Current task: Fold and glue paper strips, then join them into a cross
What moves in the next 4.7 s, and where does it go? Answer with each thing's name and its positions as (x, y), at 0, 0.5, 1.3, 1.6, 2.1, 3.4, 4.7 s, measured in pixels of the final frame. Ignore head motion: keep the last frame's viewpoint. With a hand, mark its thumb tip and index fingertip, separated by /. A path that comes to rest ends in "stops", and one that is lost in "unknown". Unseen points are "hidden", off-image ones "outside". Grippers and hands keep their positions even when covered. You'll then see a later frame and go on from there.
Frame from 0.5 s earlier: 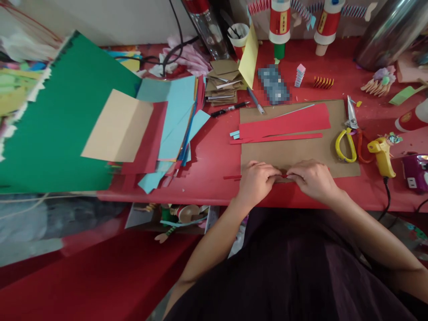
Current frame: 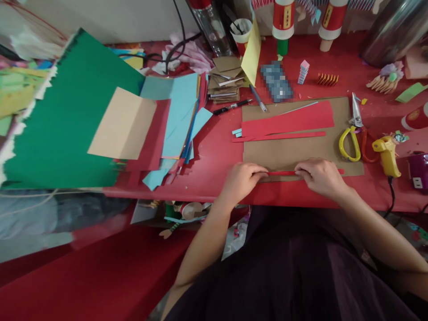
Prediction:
long red paper strip: (286, 173) (281, 166) (257, 120) (268, 112) (273, 116) (279, 132) (285, 138)
left hand: (265, 171)/(270, 175) (240, 166)/(243, 167) (267, 115)/(265, 117) (277, 105)/(272, 111) (295, 123)/(293, 127) (250, 120)/(256, 113) (270, 128)/(274, 120)
right hand: (300, 171)/(294, 175) (315, 161)/(310, 166) (308, 127)/(306, 131) (311, 120)/(308, 120) (296, 141)/(294, 146) (306, 130)/(301, 131) (308, 128)/(304, 121)

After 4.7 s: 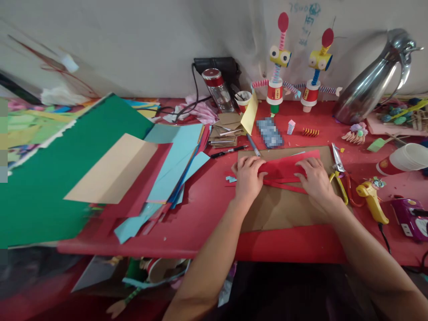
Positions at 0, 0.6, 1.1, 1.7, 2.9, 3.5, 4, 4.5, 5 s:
long red paper strip: (278, 183) (278, 183) (278, 183) (265, 181) (275, 113) (240, 164) (252, 105) (248, 134) (237, 168)
long light blue paper strip: hidden (269, 163) (269, 163) (269, 163) (268, 135) (278, 133) (239, 123) (257, 110) (275, 109)
wide red paper sheet: (282, 167) (283, 173) (226, 141) (204, 169) stops
left hand: (263, 172)/(266, 165) (264, 169)/(272, 169) (208, 158)/(207, 152) (244, 166)/(245, 161) (279, 164)/(277, 156) (286, 166)/(292, 164) (275, 163)/(280, 158) (285, 176)/(282, 175) (280, 171)/(278, 171)
right hand: (298, 172)/(294, 166) (304, 167)/(291, 169) (295, 172)/(293, 174) (293, 180)/(292, 182) (300, 167)/(295, 163) (286, 179)/(287, 179) (302, 163)/(299, 162) (297, 168)/(293, 166) (281, 185)/(274, 183)

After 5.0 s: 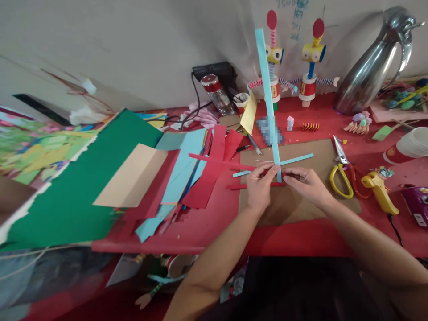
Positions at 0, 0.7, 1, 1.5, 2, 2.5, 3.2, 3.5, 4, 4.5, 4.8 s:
long red paper strip: (235, 166) (234, 177) (203, 186) (216, 181) (221, 172) (225, 166) (226, 164) (227, 165) (228, 164) (230, 163) (225, 163)
long light blue paper strip: (270, 105) (291, 110) (280, 124) (252, 169) (247, 170) stops
yellow hot glue gun: (379, 190) (379, 190) (379, 190) (379, 190) (377, 184) (378, 181) (368, 178) (328, 187) (321, 187) (320, 188) (363, 174)
left hand: (279, 166)/(278, 167) (285, 168)/(286, 171) (266, 158)/(265, 159) (277, 163)/(274, 161) (280, 166)/(277, 166) (281, 167)/(279, 167) (281, 167)/(279, 168) (282, 168)/(280, 168) (282, 169)/(280, 169) (283, 169)/(280, 170) (279, 166)/(276, 167)
right hand: (280, 179)/(274, 178) (284, 172)/(287, 174) (288, 173)/(288, 169) (295, 177)/(290, 173) (377, 189)/(378, 180) (375, 190)/(382, 177) (354, 192)/(355, 196) (318, 198)/(319, 204) (309, 198)/(312, 201) (311, 197)/(315, 203) (354, 180)/(362, 181)

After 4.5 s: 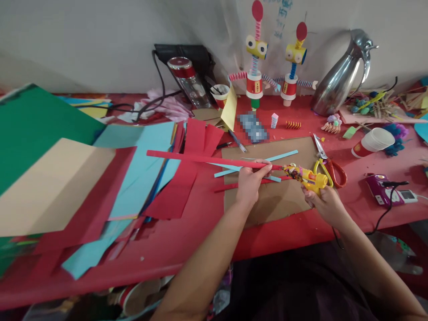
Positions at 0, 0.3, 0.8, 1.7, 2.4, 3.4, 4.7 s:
long red paper strip: (215, 160) (209, 161) (161, 190) (214, 156) (218, 158) (221, 156) (226, 156)
long light blue paper strip: (235, 168) (235, 168) (235, 168) (296, 114) (300, 111) (293, 122) (290, 124)
yellow hot glue gun: (310, 179) (340, 166) (348, 174) stops
left hand: (274, 165)/(270, 166) (269, 162)/(265, 163) (234, 148)/(229, 148) (276, 165)/(271, 165) (274, 165)/(270, 165) (275, 165)/(269, 165) (279, 169)/(271, 167)
right hand: (302, 189)/(304, 195) (334, 172)/(339, 172) (269, 177)/(267, 178) (278, 158)/(284, 159) (278, 159)/(284, 161) (278, 159)/(282, 159) (275, 164)/(280, 162)

